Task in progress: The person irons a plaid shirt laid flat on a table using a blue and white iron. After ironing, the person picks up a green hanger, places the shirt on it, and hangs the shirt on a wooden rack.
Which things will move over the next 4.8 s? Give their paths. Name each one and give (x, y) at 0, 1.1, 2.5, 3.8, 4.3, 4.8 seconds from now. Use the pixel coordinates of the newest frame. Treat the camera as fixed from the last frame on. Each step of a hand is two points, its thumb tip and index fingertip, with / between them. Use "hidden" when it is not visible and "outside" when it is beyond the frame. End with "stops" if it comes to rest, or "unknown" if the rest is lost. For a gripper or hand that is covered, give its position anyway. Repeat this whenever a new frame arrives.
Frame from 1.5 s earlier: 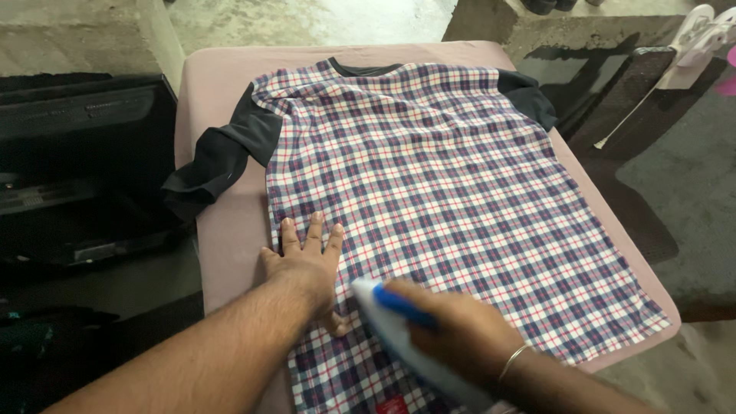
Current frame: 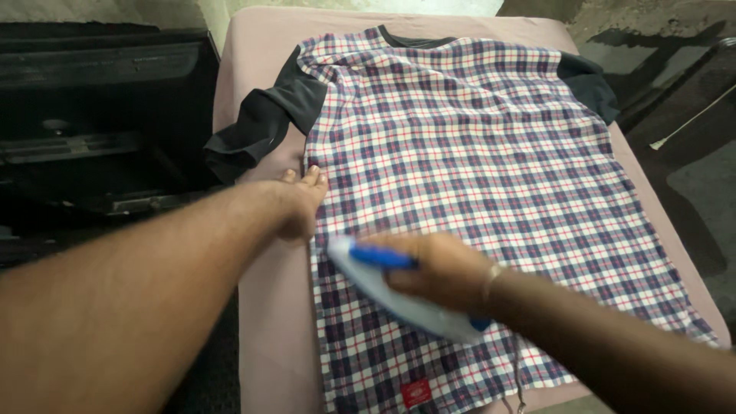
blue and white iron: (405, 287) (486, 320) (643, 252) (657, 235) (650, 250) (646, 263)
left hand: (304, 226)/(320, 171) (338, 275)/(321, 174) (479, 276)/(426, 187) (478, 274)/(425, 185) (476, 275)/(422, 180) (470, 275)/(418, 181)
right hand: (386, 279)/(357, 241) (485, 304)/(473, 256) (629, 226)/(613, 201) (665, 195)/(674, 178) (644, 222)/(633, 196) (632, 236)/(621, 209)

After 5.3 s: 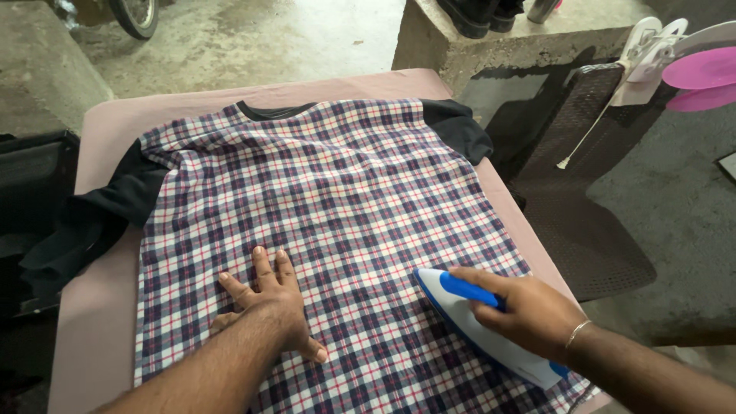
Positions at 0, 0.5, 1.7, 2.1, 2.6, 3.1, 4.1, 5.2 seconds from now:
blue and white iron: (489, 325) (493, 304) (470, 299) (472, 312) (465, 339) (466, 339) (504, 315) (511, 304)
right hand: (466, 308)/(448, 267) (478, 281)/(474, 248) (462, 274)/(457, 245) (457, 291)/(451, 264) (456, 325)/(445, 286) (448, 324)/(442, 286) (490, 283)/(492, 254) (503, 270)/(513, 238)

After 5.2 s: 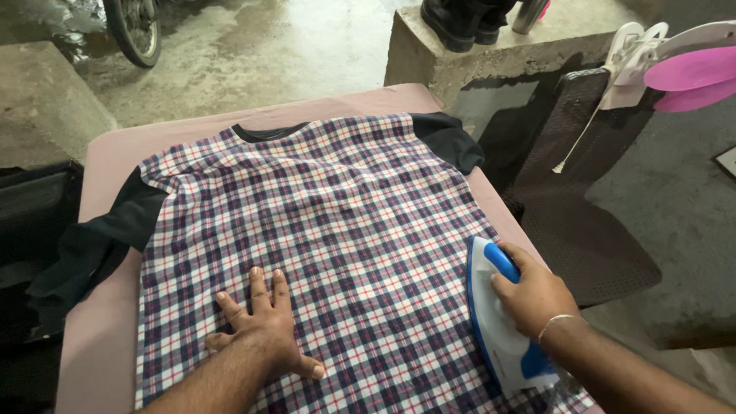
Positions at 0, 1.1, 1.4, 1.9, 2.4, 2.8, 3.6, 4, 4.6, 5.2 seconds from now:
blue and white iron: (507, 313) (496, 333) (501, 324) (501, 300) (491, 303) (470, 326) (470, 278) (444, 324) (438, 323) (412, 346)
right hand: (497, 279)/(506, 247) (500, 320)/(490, 282) (491, 302)/(496, 272) (484, 257)/(492, 230) (473, 264)/(482, 235) (462, 310)/(447, 281) (450, 246)/(454, 213) (431, 315)/(401, 277) (430, 319)/(403, 282) (395, 336)/(406, 332)

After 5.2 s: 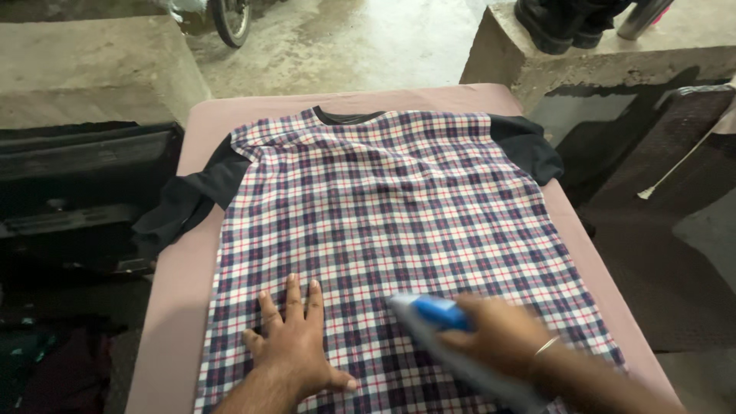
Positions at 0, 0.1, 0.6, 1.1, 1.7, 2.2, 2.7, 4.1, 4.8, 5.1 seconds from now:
blue and white iron: (458, 347) (417, 360) (515, 300) (497, 308) (509, 328) (528, 323) (539, 336) (523, 356) (542, 297) (517, 340)
left hand: (355, 386)/(312, 292) (346, 396)/(312, 290) (325, 410)/(280, 300) (303, 405)/(283, 297) (329, 371)/(295, 278) (327, 370)/(296, 277) stops
right hand: (442, 333)/(453, 333) (410, 352)/(427, 350) (481, 269)/(496, 276) (471, 274)/(490, 293) (506, 307)/(522, 312) (519, 304)/(539, 317) (530, 303)/(540, 281) (517, 326)/(520, 292) (529, 260)/(543, 237) (494, 315)/(484, 280)

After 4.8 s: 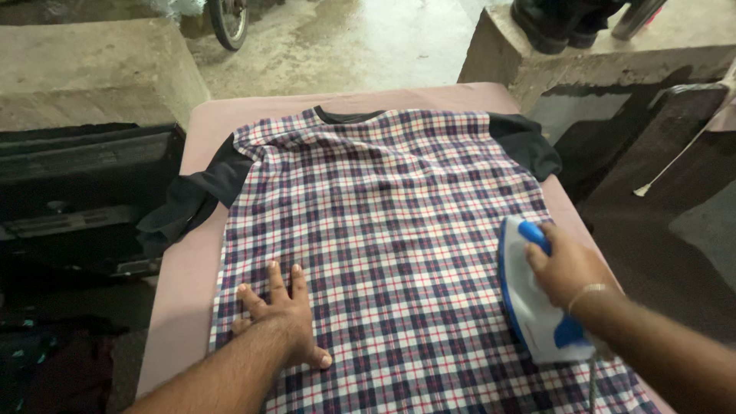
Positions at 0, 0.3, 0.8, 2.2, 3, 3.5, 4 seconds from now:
blue and white iron: (541, 290) (517, 332) (503, 313) (414, 284) (529, 292) (507, 335) (581, 270)
left hand: (333, 365)/(295, 271) (332, 364)/(295, 270) (332, 364)/(296, 270) (331, 362)/(293, 260) (329, 361)/(291, 266) (424, 328)/(388, 246) (420, 331)/(384, 240)
right hand: (527, 254)/(540, 232) (495, 308)/(484, 274) (483, 291)/(472, 260) (395, 262)/(389, 235) (510, 252)/(522, 229) (501, 319)/(491, 276) (567, 237)/(564, 205)

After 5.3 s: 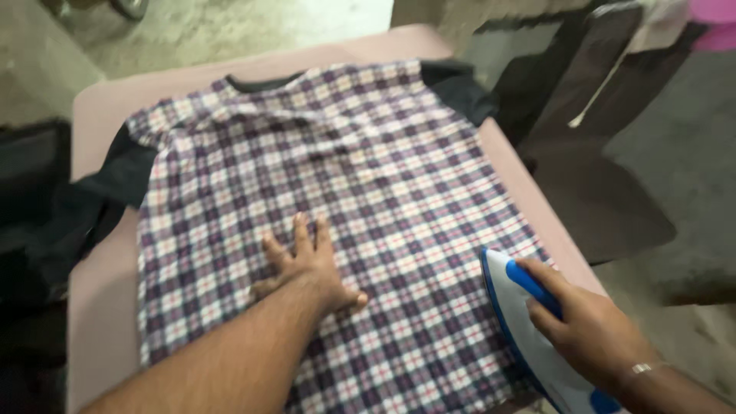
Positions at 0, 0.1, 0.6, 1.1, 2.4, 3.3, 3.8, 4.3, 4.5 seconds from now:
blue and white iron: (539, 331) (537, 300) (573, 330) (565, 320) (529, 303) (487, 324) (450, 302) (444, 296) (441, 324)
left hand: (369, 302)/(319, 223) (369, 301)/(319, 222) (351, 292)/(403, 215) (362, 302)/(407, 213) (358, 303)/(406, 215) (368, 304)/(358, 206) (364, 320)/(351, 217) stops
right hand: (520, 300)/(517, 253) (529, 269)/(532, 230) (559, 298)/(562, 254) (555, 291)/(554, 250) (521, 282)/(510, 245) (469, 303)/(467, 265) (429, 274)/(430, 240) (431, 264)/(430, 232) (431, 312)/(413, 273)

